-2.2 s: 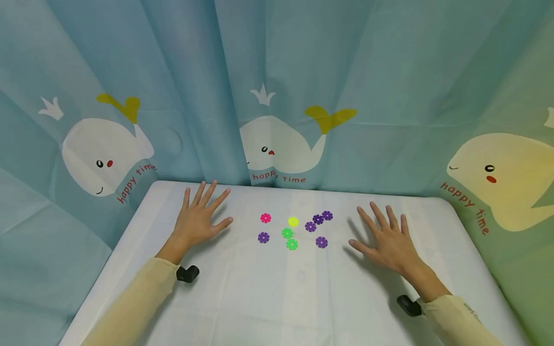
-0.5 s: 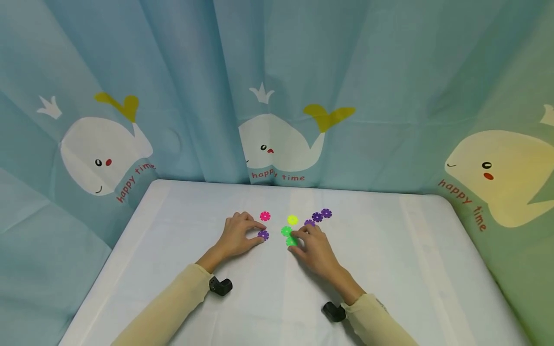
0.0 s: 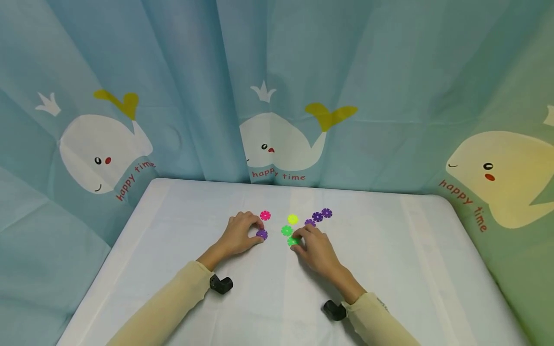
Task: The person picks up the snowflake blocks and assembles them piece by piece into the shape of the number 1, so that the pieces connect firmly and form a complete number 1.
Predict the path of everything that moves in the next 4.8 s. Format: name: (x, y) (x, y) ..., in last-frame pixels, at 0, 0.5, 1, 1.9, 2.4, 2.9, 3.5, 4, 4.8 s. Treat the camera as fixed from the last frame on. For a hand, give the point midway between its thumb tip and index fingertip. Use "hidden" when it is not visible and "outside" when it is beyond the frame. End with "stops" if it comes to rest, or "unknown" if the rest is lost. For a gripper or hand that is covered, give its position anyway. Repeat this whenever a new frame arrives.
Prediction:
purple snowflake block: (262, 235) (263, 235) (266, 235) (275, 240) (276, 239) (277, 240) stops
left hand: (274, 235) (275, 236) (278, 235) (286, 242) (287, 243) (286, 242) (286, 245) stops

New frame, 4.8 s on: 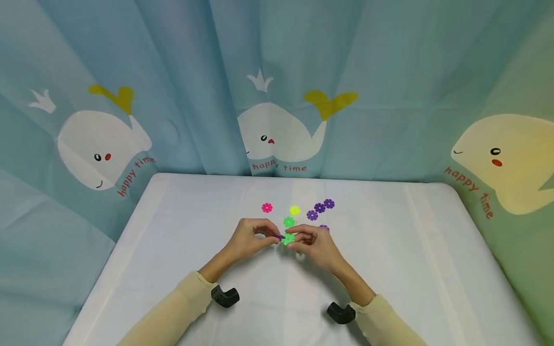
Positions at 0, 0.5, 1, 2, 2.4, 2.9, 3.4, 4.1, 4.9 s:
purple snowflake block: (280, 237) (277, 240) (275, 242) (267, 238) (268, 237) (269, 235) (273, 236) stops
purple snowflake block: (324, 228) (324, 228) (324, 228) (323, 232) (321, 232) (315, 231) (302, 238) (297, 237) (296, 237)
right hand: (297, 240) (299, 241) (301, 243) (334, 233) (331, 231) (323, 232) (312, 239) (306, 239) (306, 240)

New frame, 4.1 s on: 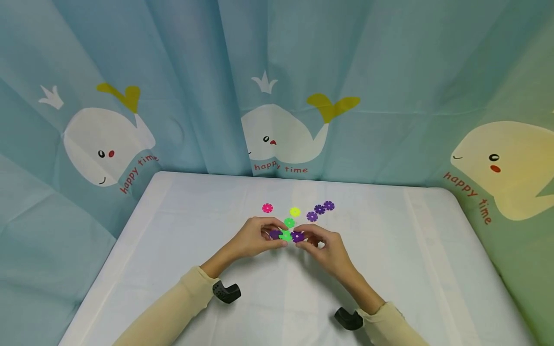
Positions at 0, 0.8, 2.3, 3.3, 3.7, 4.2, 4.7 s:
purple snowflake block: (275, 234) (274, 232) (271, 236) (265, 236) (262, 235) stops
green snowflake block: (287, 235) (285, 235) (281, 236) (276, 236) (273, 236) stops
purple snowflake block: (298, 236) (296, 237) (292, 238) (286, 238) (283, 239) (282, 236) (279, 235)
purple snowflake block: (312, 216) (312, 216) (312, 216) (315, 221) (316, 220) (315, 227) (312, 231)
right hand: (307, 239) (306, 240) (326, 219) (324, 222) (325, 221) (325, 228) (320, 232)

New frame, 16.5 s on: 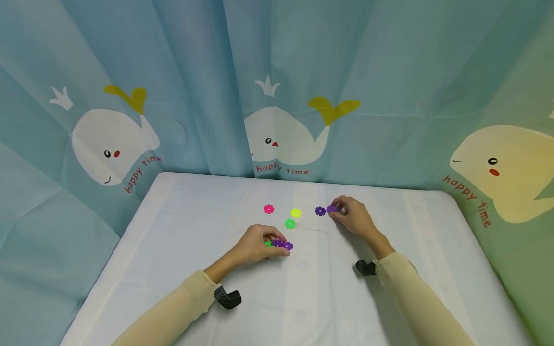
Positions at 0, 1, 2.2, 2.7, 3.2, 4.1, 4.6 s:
purple snowflake block: (332, 209) (329, 223) (302, 246) (299, 247) (300, 244) stops
right hand: (342, 210) (339, 225) (313, 247) (309, 249) (310, 247) (314, 244) (312, 243)

